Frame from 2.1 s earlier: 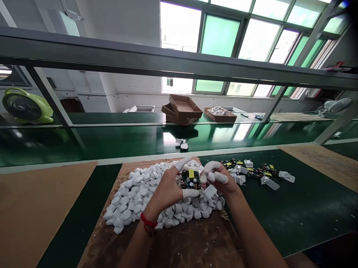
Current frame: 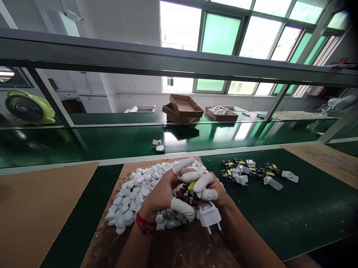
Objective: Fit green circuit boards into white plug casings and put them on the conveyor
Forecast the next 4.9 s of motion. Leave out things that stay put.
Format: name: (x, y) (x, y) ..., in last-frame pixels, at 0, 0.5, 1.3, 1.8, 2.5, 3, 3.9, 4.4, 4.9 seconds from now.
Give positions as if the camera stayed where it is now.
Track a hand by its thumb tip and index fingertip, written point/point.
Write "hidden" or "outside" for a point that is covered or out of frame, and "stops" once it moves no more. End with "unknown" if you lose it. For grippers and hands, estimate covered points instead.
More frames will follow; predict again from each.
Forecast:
green circuit board with white plug: (193, 199) (194, 198) (200, 197) (201, 180) (207, 180) (129, 153) (142, 151) stops
green circuit board with white plug: (227, 164) (227, 164) (227, 164) (227, 164) (227, 164) (227, 164) (227, 164) (235, 162) (231, 152)
small white pad: hidden hidden (201, 189) (199, 173) (203, 175) hidden hidden hidden hidden
left hand: (191, 222)/(192, 157) (190, 215)/(194, 158) (196, 213)/(194, 156) (202, 197)/(188, 152) (205, 194)/(194, 156) (129, 160)/(130, 152) (140, 151)/(148, 145) (152, 153)/(155, 147) (175, 167)/(175, 159)
right hand: (204, 197)/(195, 192) (200, 195)/(189, 185) (207, 179)/(196, 183) (215, 159)/(195, 163) (218, 157)/(200, 161) (220, 152)/(204, 156) (222, 167)/(220, 161) (223, 170)/(221, 165) (219, 153)/(221, 148)

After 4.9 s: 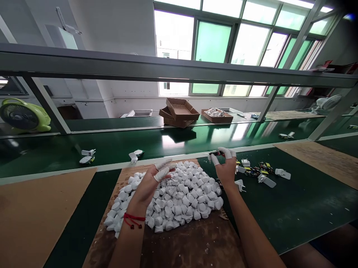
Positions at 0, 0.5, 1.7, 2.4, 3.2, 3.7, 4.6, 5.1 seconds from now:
green circuit board with white plug: (222, 153) (184, 166) (157, 162) (162, 166) (162, 168) (168, 172) (172, 179) (180, 179)
left hand: (172, 169)/(172, 161) (186, 175)/(189, 176) (164, 160)/(165, 159) (174, 169)/(175, 168) (184, 176)/(178, 166) (190, 186)/(186, 165) (189, 199)/(189, 165) (194, 197)/(191, 164)
right hand: (214, 155)/(217, 149) (195, 175)/(194, 166) (184, 189)/(179, 190) (193, 194)/(181, 189) (193, 165)/(191, 165) (188, 175)/(186, 173) (187, 180)/(183, 161) (190, 178)/(183, 156)

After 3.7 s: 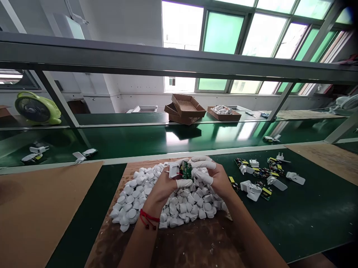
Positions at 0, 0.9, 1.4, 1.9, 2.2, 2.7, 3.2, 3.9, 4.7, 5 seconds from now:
green circuit board with white plug: (183, 170) (187, 179) (190, 179) (191, 182) (191, 181) (192, 181) (190, 182) (190, 176) (186, 173) (189, 176)
left hand: (196, 184)/(191, 162) (195, 197)/(195, 162) (201, 195)/(197, 161) (203, 200)/(206, 165) (202, 199)/(205, 165) (206, 201)/(207, 165) (205, 202)/(205, 163) (203, 195)/(200, 163) (205, 186)/(200, 162) (210, 192)/(207, 169)
right hand: (194, 172)/(192, 170) (194, 178)/(189, 158) (197, 176)/(189, 153) (199, 179)/(188, 158) (197, 175)/(192, 151) (200, 173)/(193, 154) (198, 168)/(190, 156) (197, 169)/(190, 175) (193, 171)/(185, 161) (195, 172)/(188, 163)

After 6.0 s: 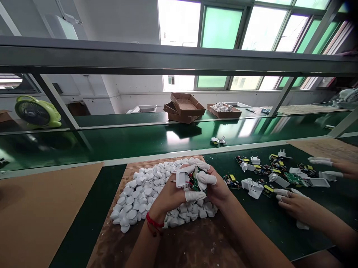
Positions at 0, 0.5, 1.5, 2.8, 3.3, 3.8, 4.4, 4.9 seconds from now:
green circuit board with white plug: (191, 179) (188, 171) (174, 166) (184, 168) (187, 174) (196, 189) (195, 190) (196, 192)
small white pad: hidden hidden hidden hidden hidden (209, 166) (201, 183) (200, 183)
left hand: (211, 194)/(208, 167) (207, 184)/(202, 164) (190, 172)/(186, 155) (193, 183)/(189, 159) (193, 194)/(193, 166) (200, 206)/(190, 157) (191, 210)/(189, 153) (192, 209)/(189, 153)
right hand: (196, 177)/(191, 162) (193, 172)/(187, 150) (202, 156)/(193, 150) (193, 190)/(188, 194) (197, 163)/(195, 165) (211, 161)/(209, 170) (206, 183)/(198, 181) (206, 189)/(199, 179)

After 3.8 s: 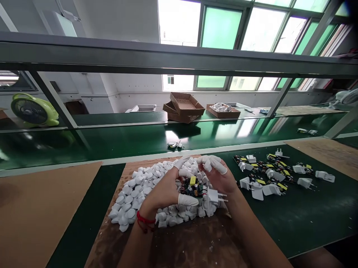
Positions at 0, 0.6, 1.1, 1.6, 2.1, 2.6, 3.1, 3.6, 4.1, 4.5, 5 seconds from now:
green circuit board with white plug: (195, 188) (192, 189) (195, 191) (197, 194) (197, 192) (195, 190) (192, 187) (191, 180) (200, 181) (199, 182) (196, 178)
small white pad: (208, 165) (200, 182) (199, 182) hidden hidden hidden (200, 181) (197, 172) (200, 173) (200, 176) (194, 170)
left hand: (198, 205)/(189, 157) (189, 209)/(188, 152) (191, 208)/(188, 153) (196, 215)/(192, 153) (192, 209)/(190, 153) (191, 206)/(189, 152) (193, 203)/(189, 152) (198, 195)/(183, 148) (202, 198)/(187, 150) (201, 199)/(189, 150) (193, 182)/(184, 148)
right hand: (210, 160)/(208, 169) (205, 182)/(197, 180) (205, 188)/(198, 178) (203, 185)/(195, 184) (207, 188)/(190, 186) (201, 185)/(191, 183) (202, 179)/(196, 177) (196, 171)/(196, 171) (209, 164)/(203, 165) (205, 166)/(201, 174) (196, 183)/(192, 166)

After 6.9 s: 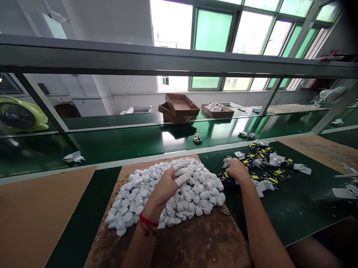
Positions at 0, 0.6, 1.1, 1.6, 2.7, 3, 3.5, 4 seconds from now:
green circuit board with white plug: (228, 176) (205, 164) (187, 166) (169, 159) (170, 160) (170, 161) (165, 162) (175, 164)
left hand: (194, 174)/(191, 165) (191, 172)/(188, 165) (181, 165)/(186, 162) (167, 161)/(171, 155) (166, 160)/(170, 157) (165, 158)/(170, 158) (163, 164)/(170, 157) (177, 164)/(175, 161)
right hand: (229, 169)/(224, 163) (215, 158)/(211, 149) (207, 161)/(200, 153) (192, 206)/(181, 201) (189, 199)/(183, 200) (190, 198)/(182, 200) (188, 196)/(186, 200) (206, 159)/(205, 153)

